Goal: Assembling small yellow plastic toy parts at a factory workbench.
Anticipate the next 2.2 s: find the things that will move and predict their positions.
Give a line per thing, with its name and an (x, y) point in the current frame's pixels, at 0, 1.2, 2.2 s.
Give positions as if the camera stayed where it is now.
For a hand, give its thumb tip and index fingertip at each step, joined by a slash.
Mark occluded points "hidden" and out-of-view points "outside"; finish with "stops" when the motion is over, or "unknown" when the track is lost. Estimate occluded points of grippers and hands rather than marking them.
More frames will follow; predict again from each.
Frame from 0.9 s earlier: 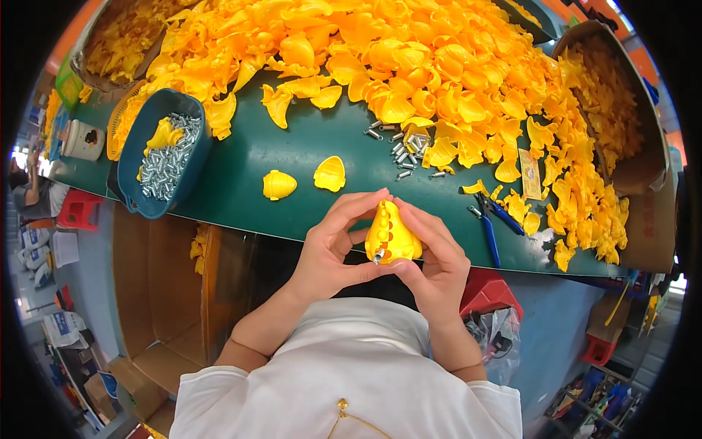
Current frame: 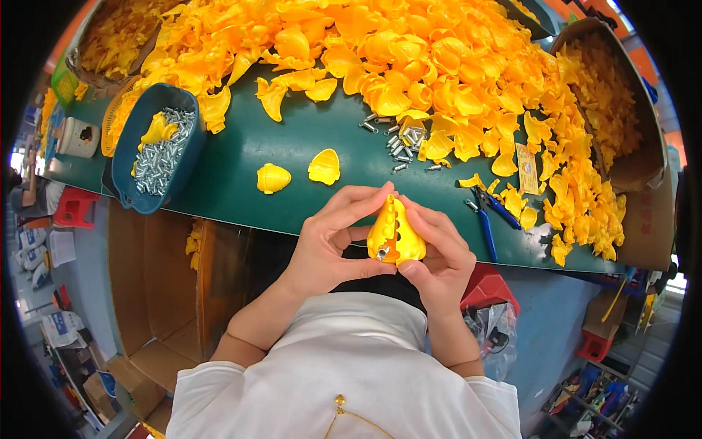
left hand: (392, 271)/(391, 192) (401, 277)/(400, 193) (387, 248)/(384, 181)
right hand: (394, 264)/(406, 210) (433, 247)/(416, 209) (385, 248)/(396, 197)

